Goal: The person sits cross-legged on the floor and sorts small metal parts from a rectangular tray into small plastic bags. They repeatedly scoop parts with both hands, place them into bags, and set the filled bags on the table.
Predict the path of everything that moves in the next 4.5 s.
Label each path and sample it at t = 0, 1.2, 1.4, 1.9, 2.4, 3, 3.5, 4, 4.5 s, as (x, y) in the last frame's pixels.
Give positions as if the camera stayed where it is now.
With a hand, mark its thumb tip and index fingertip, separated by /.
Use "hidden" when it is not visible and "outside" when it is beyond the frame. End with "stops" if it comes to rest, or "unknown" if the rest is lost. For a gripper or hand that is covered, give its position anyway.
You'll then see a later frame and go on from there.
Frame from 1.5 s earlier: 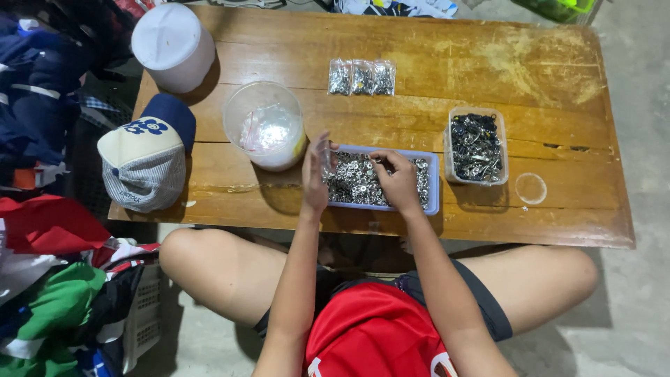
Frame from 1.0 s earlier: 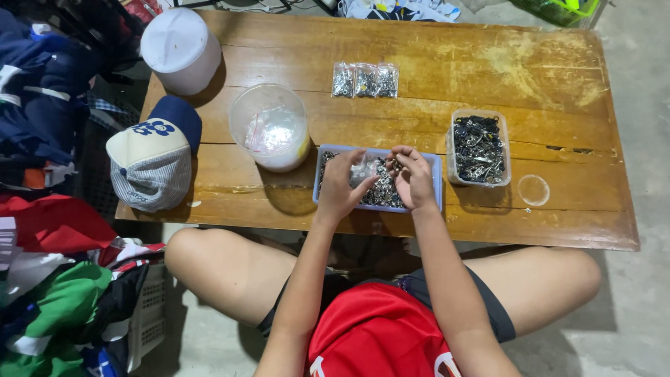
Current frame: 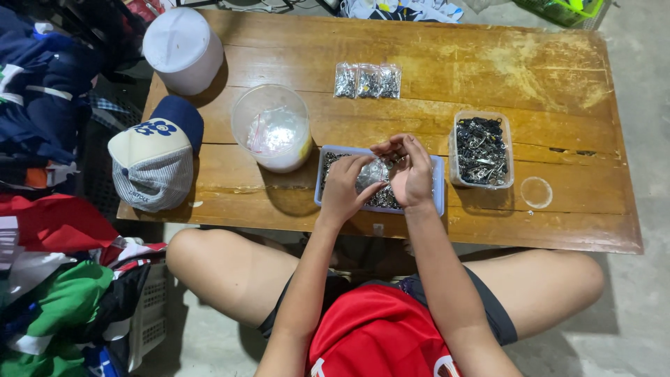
small clear zip bag: (374, 173) (337, 154) (338, 162) (340, 157) (344, 158) (347, 157) (365, 167) (374, 168) (381, 176)
handful of small metal parts: hidden hidden hidden hidden hidden (406, 178) (416, 176) (415, 169) (404, 159)
left hand: (385, 184)/(374, 158) (328, 152)/(341, 138) (307, 145)/(331, 130) (355, 165)/(333, 132) (347, 161)/(347, 142) (351, 161)/(355, 142) (377, 179)/(370, 149) (390, 177)/(378, 154) (393, 187)/(385, 155)
right hand: (409, 139)/(394, 140) (377, 172)/(377, 159) (367, 186)/(371, 164) (377, 182)/(369, 174) (391, 176)/(388, 167) (410, 166)/(410, 161) (425, 160)/(424, 163) (429, 156)/(423, 153) (423, 139)/(413, 137)

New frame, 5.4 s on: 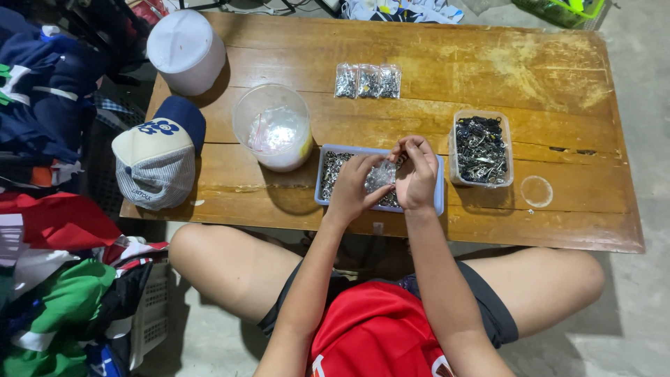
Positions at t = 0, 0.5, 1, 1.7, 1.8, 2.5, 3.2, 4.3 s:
small clear zip bag: (381, 175) (380, 176) (380, 174) (332, 158) (335, 156) (349, 158) (362, 160) (377, 174)
left hand: (394, 187)/(386, 156) (394, 188)/(386, 157) (390, 184)/(382, 155) (347, 157)/(337, 132) (361, 170)/(342, 132) (361, 160)/(354, 139) (367, 164)/(371, 142) (391, 184)/(381, 160)
right hand: (409, 142)/(403, 141) (405, 146)/(395, 146) (412, 152)/(398, 148) (381, 186)/(382, 170) (387, 184)/(382, 173) (410, 170)/(408, 159) (410, 173)/(410, 160) (423, 139)/(414, 138)

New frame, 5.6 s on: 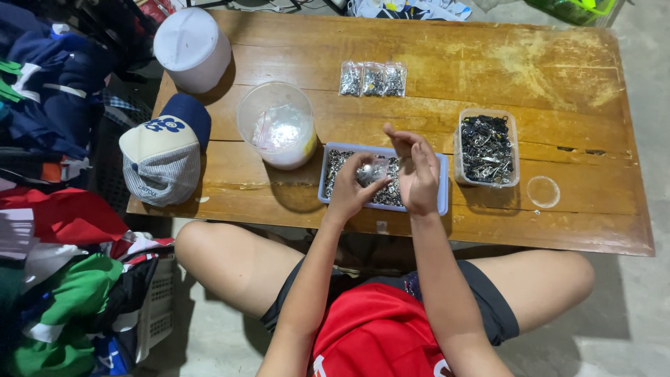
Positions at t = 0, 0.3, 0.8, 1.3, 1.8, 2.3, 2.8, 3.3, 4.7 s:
small clear zip bag: (372, 171) (367, 164) (390, 167) (360, 158) (359, 156) (363, 159) (367, 161) (372, 167) (361, 163)
left hand: (391, 181)/(377, 161) (389, 165)/(367, 158) (392, 176)/(383, 161) (367, 161)/(357, 164) (362, 158)/(369, 137) (371, 159)/(371, 147) (378, 166)/(373, 150) (391, 176)/(380, 151) (379, 165)/(364, 153)
right hand: (415, 145)/(397, 133) (376, 192)/(379, 168) (386, 178)/(395, 155) (377, 186)/(375, 167) (386, 180)/(380, 171) (400, 169)/(400, 154) (408, 163)/(404, 155) (420, 130)/(410, 127) (389, 165)/(385, 148)

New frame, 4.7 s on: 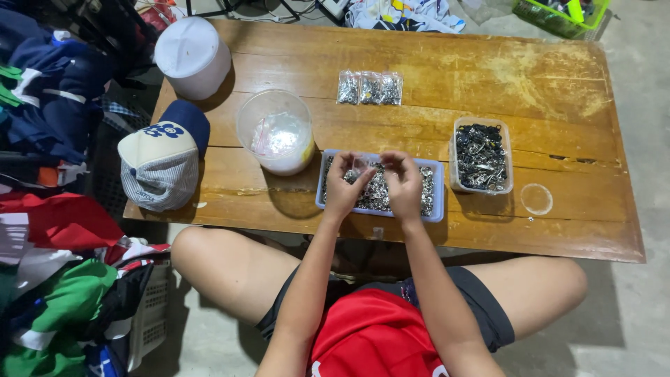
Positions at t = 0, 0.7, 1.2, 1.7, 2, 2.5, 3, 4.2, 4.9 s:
small clear zip bag: (358, 169) (391, 164) (360, 162) (364, 165) (359, 165) (367, 167) (374, 172) (366, 173) (375, 165)
left hand: (376, 171)/(361, 159) (384, 174)/(376, 161) (359, 160)/(355, 158) (374, 167)/(365, 169) (368, 167)/(361, 158) (376, 170)/(378, 157) (387, 182)/(381, 160) (353, 162)/(376, 157) (378, 175)/(364, 153)
right hand: (386, 171)/(381, 155) (381, 178)/(396, 152) (375, 183)/(377, 162) (368, 184)/(365, 182) (393, 172)/(393, 165) (420, 144)/(412, 142) (407, 143)/(392, 141) (360, 190)/(367, 171) (374, 182)/(381, 168)

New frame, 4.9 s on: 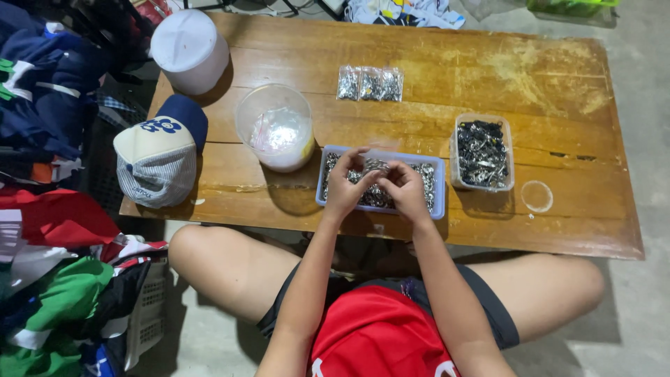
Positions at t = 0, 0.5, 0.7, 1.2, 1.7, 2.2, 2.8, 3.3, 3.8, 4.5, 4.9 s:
small clear zip bag: (377, 162) (421, 80) (419, 86) (413, 88) (411, 87) (411, 81) (413, 87) stops
round clear plastic tub: (275, 128) (275, 128) (275, 128) (275, 128) (275, 128) (275, 128) (275, 128) (275, 128) (260, 123) (266, 142) (268, 142)
left hand: (380, 173)/(366, 150) (384, 170)/(377, 151) (384, 169)/(377, 152) (385, 171)/(379, 156) (385, 172)/(380, 159) (384, 173)/(381, 160) (386, 173)/(382, 161) (283, 118)/(274, 114) (283, 137)/(268, 117) (277, 134)/(273, 134) (278, 133)/(249, 138)
right hand: (376, 179)/(382, 165) (414, 97)/(425, 87) (414, 101)/(424, 94) (416, 101)/(426, 89) (410, 105)/(418, 92) (400, 102)/(393, 87) (388, 121)/(385, 98) (410, 190)/(407, 180) stops

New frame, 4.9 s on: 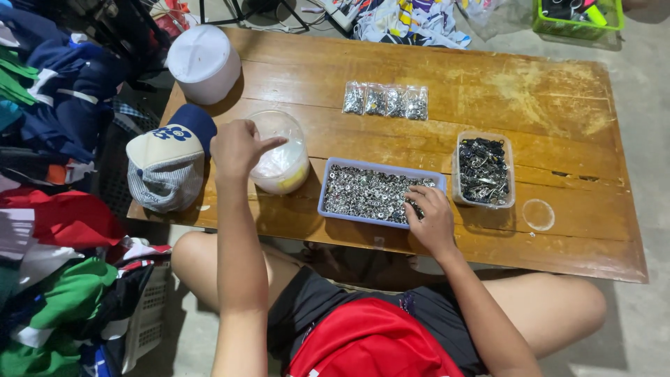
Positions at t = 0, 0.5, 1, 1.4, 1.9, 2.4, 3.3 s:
small clear zip bag: hidden (374, 179) (379, 188) (381, 185) (388, 191) stops
left hand: (282, 144)/(254, 147) (364, 152)/(360, 167) (364, 166)/(360, 182) (383, 180)/(362, 156) (394, 204)/(397, 172) stops
right hand: (404, 202)/(405, 196) (380, 200)/(384, 183) (391, 195)/(389, 190) (394, 191)/(392, 184) (396, 192)/(395, 179) (395, 190)/(393, 183) (399, 190)/(393, 191)

